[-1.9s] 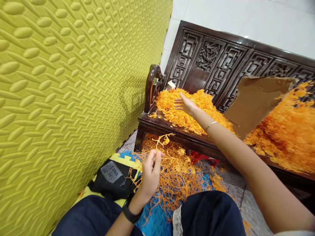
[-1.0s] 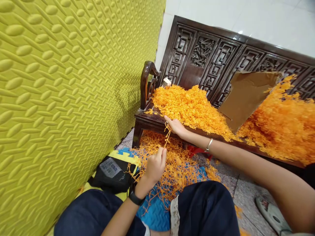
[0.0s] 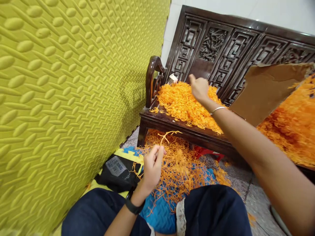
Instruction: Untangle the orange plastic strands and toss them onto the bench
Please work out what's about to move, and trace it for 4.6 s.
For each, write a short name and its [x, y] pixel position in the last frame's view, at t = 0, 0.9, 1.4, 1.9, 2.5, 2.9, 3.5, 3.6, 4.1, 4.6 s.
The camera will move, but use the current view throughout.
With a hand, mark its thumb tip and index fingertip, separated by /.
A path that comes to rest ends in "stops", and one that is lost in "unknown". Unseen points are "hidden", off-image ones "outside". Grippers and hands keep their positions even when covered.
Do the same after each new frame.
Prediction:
orange plastic branched sprig: [164, 138] [157, 141] [166, 142] [183, 151] [159, 139] [159, 137] [165, 140] [165, 141] [157, 138] [143, 134]
left hand: [161, 145]/[163, 155] [147, 138]/[150, 144] [164, 147]/[167, 154] [180, 159]/[179, 171] [154, 142]/[156, 152] [159, 144]/[159, 154] [167, 146]/[162, 157] [167, 146]/[162, 157] [154, 143]/[152, 157] [140, 142]/[143, 152]

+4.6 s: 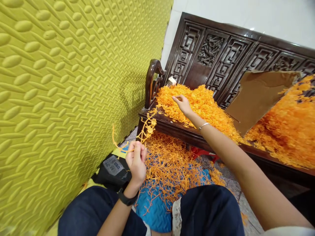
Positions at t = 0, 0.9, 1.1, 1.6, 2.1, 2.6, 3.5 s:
orange plastic branched sprig: [142, 134] [140, 141] [142, 141] [147, 137] [152, 137] [148, 136] [137, 131]
right hand: [172, 96]/[174, 99] [133, 111]/[139, 123] [131, 111]/[135, 125] [142, 101]/[152, 114] [151, 108]/[159, 116] [148, 104]/[155, 112] [179, 94]/[181, 100]

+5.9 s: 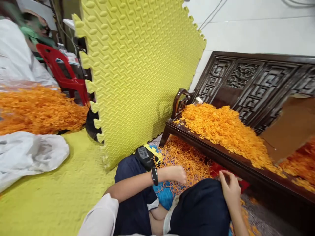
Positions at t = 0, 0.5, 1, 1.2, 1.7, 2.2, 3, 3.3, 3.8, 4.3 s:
orange plastic sprig with many florets: hidden hidden outside outside outside outside [203, 152] [192, 146] [182, 142] [180, 144]
left hand: [187, 178]/[180, 183] [157, 171]/[154, 172] [160, 173]/[156, 176] [160, 173]/[156, 176] [159, 171]/[157, 175] [160, 170]/[159, 173] [170, 143]/[187, 151] [178, 150]/[175, 143] [175, 148]/[170, 142] [178, 147]/[174, 145]
right hand: [220, 174]/[221, 174] outside outside outside outside unknown

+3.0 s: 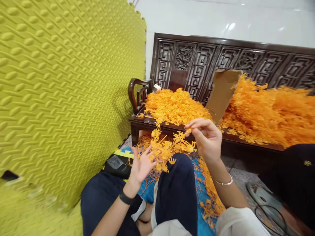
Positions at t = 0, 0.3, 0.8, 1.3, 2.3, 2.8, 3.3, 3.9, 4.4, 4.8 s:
orange plastic sprig with many florets: [166, 146] [157, 142] [147, 142] [145, 143] [145, 147] [147, 140] [146, 134] [134, 132] [141, 135] [153, 142]
left hand: [135, 147]/[155, 146] [145, 152]/[141, 144] [141, 151]/[135, 146] [143, 149]/[139, 148] [147, 149]/[143, 146] [140, 146]/[135, 143] [125, 141]/[117, 140] [135, 132]/[141, 130] [146, 143]/[149, 142] [152, 151]/[153, 149]
right hand: [192, 130]/[192, 130] [184, 138]/[184, 135] [157, 150]/[156, 146] [151, 153]/[150, 150] [150, 159]/[151, 145] [161, 143]/[161, 143] [165, 126]/[166, 128] [147, 148]/[146, 148] [156, 135]/[155, 130] [151, 142]/[154, 125]

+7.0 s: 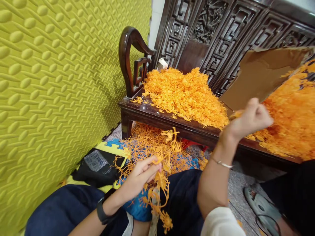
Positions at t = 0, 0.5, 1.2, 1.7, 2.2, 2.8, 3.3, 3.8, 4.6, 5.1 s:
orange plastic sprig with many florets: [163, 167] [148, 141] [150, 144] [164, 162] [160, 151] [153, 145] [161, 158] [159, 154] [156, 149] [161, 161]
left hand: [162, 164]/[160, 174] [147, 144]/[147, 151] [151, 148]/[147, 154] [160, 159]/[160, 167] [157, 151]/[155, 159] [150, 144]/[149, 153] [157, 152]/[155, 162] [155, 148]/[154, 157] [155, 152]/[154, 161] [159, 167]/[161, 174]
right hand: [255, 100]/[248, 121] [196, 75]/[202, 68] [160, 139]/[158, 124] [206, 115]/[203, 114] [199, 120]/[206, 108] [164, 133]/[164, 126] [204, 121]/[204, 122] [190, 122]/[196, 109] [167, 134]/[166, 136] unknown

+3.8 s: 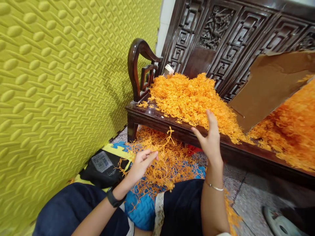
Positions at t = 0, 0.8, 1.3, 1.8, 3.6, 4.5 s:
orange plastic sprig with many florets: [162, 159] [160, 153] [165, 167] [159, 159] [152, 149] [158, 137]
left hand: [158, 153]/[157, 162] [159, 157]/[157, 166] [161, 172]/[163, 180] [153, 152]/[154, 160] [146, 144]/[152, 144] [159, 166]/[162, 152]
right hand: [196, 128]/[201, 114] [171, 139]/[170, 141] unknown

